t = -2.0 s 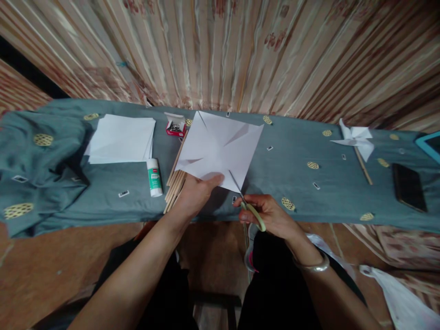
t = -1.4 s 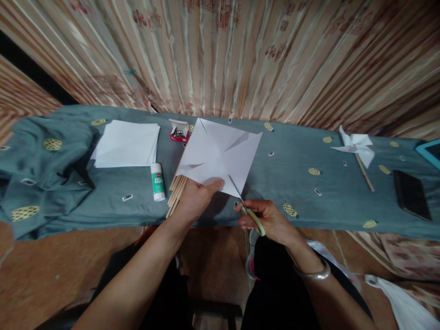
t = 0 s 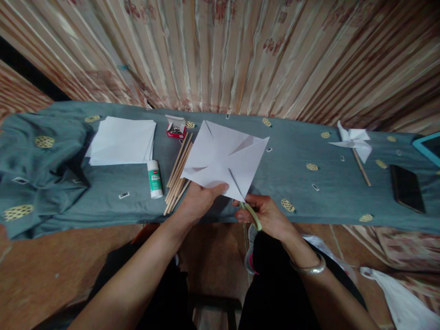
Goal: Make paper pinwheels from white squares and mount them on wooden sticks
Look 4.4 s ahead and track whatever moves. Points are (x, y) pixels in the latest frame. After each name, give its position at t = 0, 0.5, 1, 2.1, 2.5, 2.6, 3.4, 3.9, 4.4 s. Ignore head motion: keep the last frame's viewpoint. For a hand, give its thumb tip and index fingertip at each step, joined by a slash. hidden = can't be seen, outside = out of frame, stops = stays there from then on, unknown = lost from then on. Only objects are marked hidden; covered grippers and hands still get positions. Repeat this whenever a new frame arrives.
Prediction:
white paper square with diagonal cuts: (225, 159) (226, 159) (227, 160) (227, 161) (224, 160) (222, 160) (225, 171) (228, 172) (227, 174)
green-handled scissors: (246, 204) (246, 204) (247, 205) (247, 204) (246, 207) (248, 210) (278, 185) (271, 176) (275, 174)
left hand: (229, 183)/(221, 166) (229, 184)/(220, 165) (230, 185)/(225, 169) (230, 186)/(224, 168) (229, 185)/(223, 173) (227, 183)/(221, 171) (230, 189)/(226, 177) (234, 192)/(230, 178) (209, 183)/(210, 161)
right hand: (232, 221)/(234, 210) (233, 220)/(232, 209) (233, 219)/(233, 209) (233, 218)/(234, 210) (234, 221)/(233, 214) (237, 226)/(236, 216) (270, 194)/(276, 179) (274, 183)/(281, 171) (276, 179)/(283, 169)

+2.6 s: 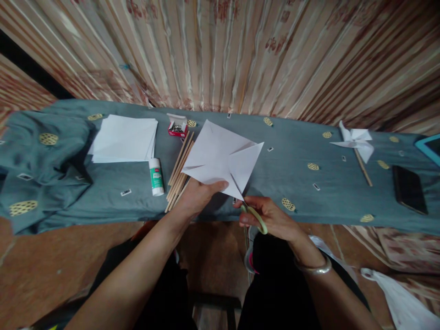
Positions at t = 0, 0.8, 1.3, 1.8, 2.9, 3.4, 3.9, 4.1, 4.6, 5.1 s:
white paper square with diagonal cuts: (223, 159) (226, 169) (229, 171) (228, 173) stops
green-handled scissors: (248, 208) (279, 184) (272, 175) (276, 174) (274, 171) stops
green and white glue stick: (157, 177) (157, 177) (157, 177) (157, 177) (157, 177) (157, 177) (157, 177) (154, 178) (171, 178) (205, 182)
left hand: (227, 181)/(222, 169) (231, 188)/(227, 175) (235, 190)/(231, 177) (210, 181)/(211, 159) (224, 196)/(229, 187) (200, 181)/(207, 171) (156, 166)/(148, 150) (161, 171)/(145, 155) (172, 176)/(173, 167) (205, 173)/(206, 168)
right hand: (237, 224)/(236, 214) (270, 192)/(276, 178) (275, 183)/(282, 170) (277, 178)/(284, 168) (234, 185)/(229, 171) (233, 186)/(228, 172) (231, 185)/(230, 172) (231, 185)/(230, 172) (226, 182)/(226, 169) (213, 186)/(210, 182)

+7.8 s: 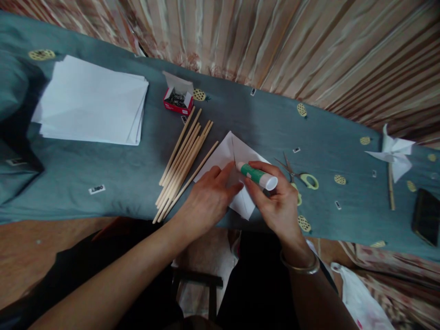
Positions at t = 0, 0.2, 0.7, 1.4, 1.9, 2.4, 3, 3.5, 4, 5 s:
green and white glue stick: (256, 176) (255, 176) (254, 180) (255, 182) (257, 182) (259, 179) (256, 177) (257, 179) (296, 175) (259, 208)
left hand: (229, 192)/(241, 185) (229, 192)/(240, 185) (228, 191)/(237, 186) (228, 191)/(236, 185) (229, 192)/(240, 184) (227, 192)/(240, 185) (228, 192)/(239, 185) (228, 192)/(240, 185) (230, 187)/(241, 164) (242, 227)/(246, 168)
right hand: (248, 181)/(251, 166) (247, 182)/(248, 166) (244, 185)/(244, 169) (246, 188)/(244, 173) (248, 187)/(249, 173) (249, 184)/(250, 170) (246, 183)/(248, 168) (249, 184)/(251, 171) (314, 172)/(292, 174) (274, 206)/(264, 196)

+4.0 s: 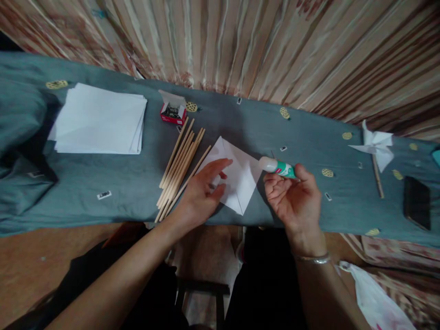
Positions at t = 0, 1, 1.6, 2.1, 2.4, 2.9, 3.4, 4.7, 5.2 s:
green and white glue stick: (280, 169) (246, 197) (238, 200) (210, 199) (146, 172) (143, 175) stops
left hand: (224, 185)/(232, 164) (232, 215)/(233, 164) (236, 215)/(235, 173) (212, 208)/(210, 188) (156, 176)/(152, 165) (209, 206)/(217, 197) (229, 206)/(232, 198) (225, 189)/(224, 193) (224, 190)/(223, 194)
right hand: (295, 165)/(277, 169) (259, 195)/(252, 189) (250, 199)/(242, 192) (247, 201)/(236, 194) (247, 217)/(248, 189) (238, 222)/(242, 190) (241, 221)/(243, 191) (239, 195)/(233, 182) (237, 195)/(231, 183)

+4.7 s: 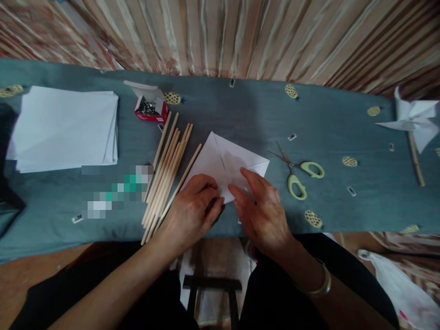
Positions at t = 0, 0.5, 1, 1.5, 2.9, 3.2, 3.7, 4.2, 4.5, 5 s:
white paper square with diagonal cuts: (228, 170) (228, 169) (226, 169) (227, 170) (229, 178) (227, 187) (227, 195) (235, 207) (249, 212) (245, 207)
left hand: (221, 197)/(221, 201) (220, 198)/(220, 202) (221, 197)/(219, 202) (221, 197)/(220, 203) (223, 201)/(225, 193) (228, 207)/(232, 196) (225, 212)/(225, 202) (240, 248)/(242, 223) (240, 244)/(244, 238) (234, 232)/(242, 225)
right hand: (239, 203)/(229, 188) (237, 203)/(228, 189) (236, 202)/(226, 189) (235, 197)/(226, 185) (249, 164)/(243, 144) (248, 166)/(243, 149) (250, 175)/(247, 160) (268, 190)/(267, 174) (279, 208)/(280, 191) (276, 231)/(261, 215)

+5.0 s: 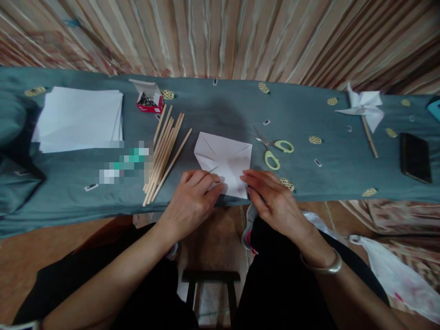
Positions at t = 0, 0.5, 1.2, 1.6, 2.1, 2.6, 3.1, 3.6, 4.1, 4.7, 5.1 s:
white paper square with diagonal cuts: (223, 165) (222, 161) (221, 156) stops
right hand: (252, 190)/(240, 179) (243, 186)/(236, 179) (231, 173)/(230, 175) (232, 171)/(230, 175) (231, 171)/(230, 175) (231, 169)/(229, 174) (231, 168)/(224, 170) (230, 168)/(223, 170) (229, 168)/(223, 169) (229, 169)/(222, 168) (227, 171)/(219, 167)

